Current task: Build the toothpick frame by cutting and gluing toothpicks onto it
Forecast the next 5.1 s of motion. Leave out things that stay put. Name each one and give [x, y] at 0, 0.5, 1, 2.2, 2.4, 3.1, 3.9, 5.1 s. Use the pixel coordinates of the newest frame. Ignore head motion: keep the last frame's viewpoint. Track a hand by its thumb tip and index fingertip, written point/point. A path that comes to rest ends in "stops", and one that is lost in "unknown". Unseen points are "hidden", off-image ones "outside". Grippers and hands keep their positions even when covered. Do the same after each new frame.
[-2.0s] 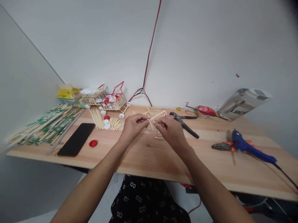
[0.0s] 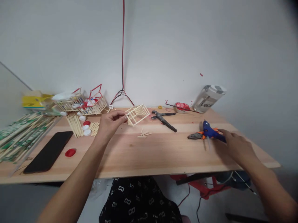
wooden toothpick frame: [137, 115] [138, 117] [137, 117] [134, 118] stops
blue hot glue gun: [212, 132] [216, 132] [197, 131] [155, 131] stops
left hand: [129, 118]/[128, 114] [128, 120]/[128, 117] [128, 120]/[128, 118] [126, 122]/[126, 119] [125, 121]/[126, 119] [125, 122]/[125, 120] stops
right hand: [217, 138]/[217, 132] [213, 137]/[215, 133] [195, 140]/[190, 140] [158, 139]/[162, 146] [158, 139]/[162, 145] [157, 139]/[160, 145] [156, 139]/[163, 146] [156, 138]/[158, 139]

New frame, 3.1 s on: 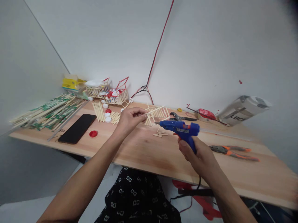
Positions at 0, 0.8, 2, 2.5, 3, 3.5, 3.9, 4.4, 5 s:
right hand: [180, 140]/[181, 147] [179, 140]/[184, 149] [179, 139]/[179, 141] [180, 144]/[178, 145] [182, 140]/[180, 141] [182, 140]/[179, 141] [181, 145]/[179, 146] stops

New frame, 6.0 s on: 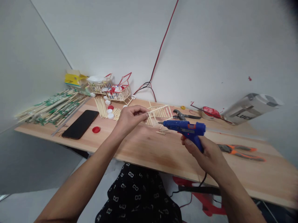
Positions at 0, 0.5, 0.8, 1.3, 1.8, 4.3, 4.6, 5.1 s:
wooden toothpick frame: [160, 114] [160, 114] [159, 114] [159, 114] [160, 116] [159, 117] [161, 118] [158, 120]
blue hot glue gun: [189, 129] [185, 132] [191, 132] [193, 129] [189, 126] [250, 150] [249, 146] [249, 146]
right hand: [185, 139]/[183, 140] [182, 142]/[180, 143] [186, 143]/[184, 143] [185, 138]/[183, 139] [186, 137]/[184, 142] [265, 153]/[263, 147] [221, 129]/[212, 126] [173, 108]/[166, 118]

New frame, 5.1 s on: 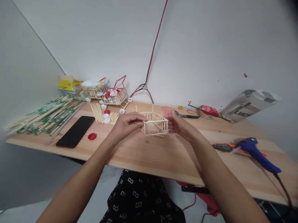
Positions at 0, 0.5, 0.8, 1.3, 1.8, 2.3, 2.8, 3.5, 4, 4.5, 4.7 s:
wooden toothpick frame: [155, 123] [157, 120] [159, 119] [158, 118] stops
left hand: [144, 124]/[147, 122] [147, 124]/[152, 123] [148, 124]/[155, 123] [147, 125]/[148, 122] [146, 125]/[147, 123] [145, 125]/[148, 125] [145, 125]/[149, 124] [145, 125]/[149, 124] [146, 124]/[147, 123] stops
right hand: [170, 110]/[163, 120] [168, 115]/[162, 122] [166, 119]/[164, 122] stops

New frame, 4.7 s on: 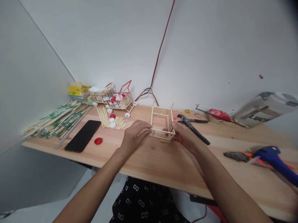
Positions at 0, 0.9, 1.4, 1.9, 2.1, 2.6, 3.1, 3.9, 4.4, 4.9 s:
wooden toothpick frame: [162, 123] [159, 125] [161, 127] [162, 127] [163, 127] [163, 126] [158, 119] [152, 118] stops
left hand: [151, 131]/[153, 128] [146, 128]/[155, 127] [152, 130]/[155, 135] [156, 132]/[157, 138] [156, 131]/[158, 139] [155, 130]/[157, 137] [149, 122]/[152, 124] [146, 120]/[148, 121] stops
right hand: [170, 123]/[167, 123] [167, 123]/[163, 123] [169, 125]/[167, 129] [170, 126]/[169, 129] [170, 126]/[170, 130] [170, 125]/[170, 129] [177, 116]/[169, 119] [173, 130]/[169, 129] [171, 133]/[171, 136] [172, 133]/[173, 136]

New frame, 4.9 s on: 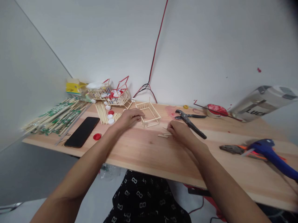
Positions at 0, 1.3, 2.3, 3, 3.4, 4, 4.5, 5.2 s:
wooden toothpick frame: [148, 113] [148, 115] [151, 118] stops
left hand: [141, 117]/[146, 116] [142, 126]/[144, 126] [143, 117]/[141, 119] [145, 118]/[141, 121] [145, 118]/[140, 121] [142, 119]/[139, 120] [143, 119]/[138, 111] [139, 115]/[142, 116]
right hand: [170, 128]/[170, 131] [162, 123]/[160, 123] [163, 116]/[163, 117] [164, 117]/[164, 118] stops

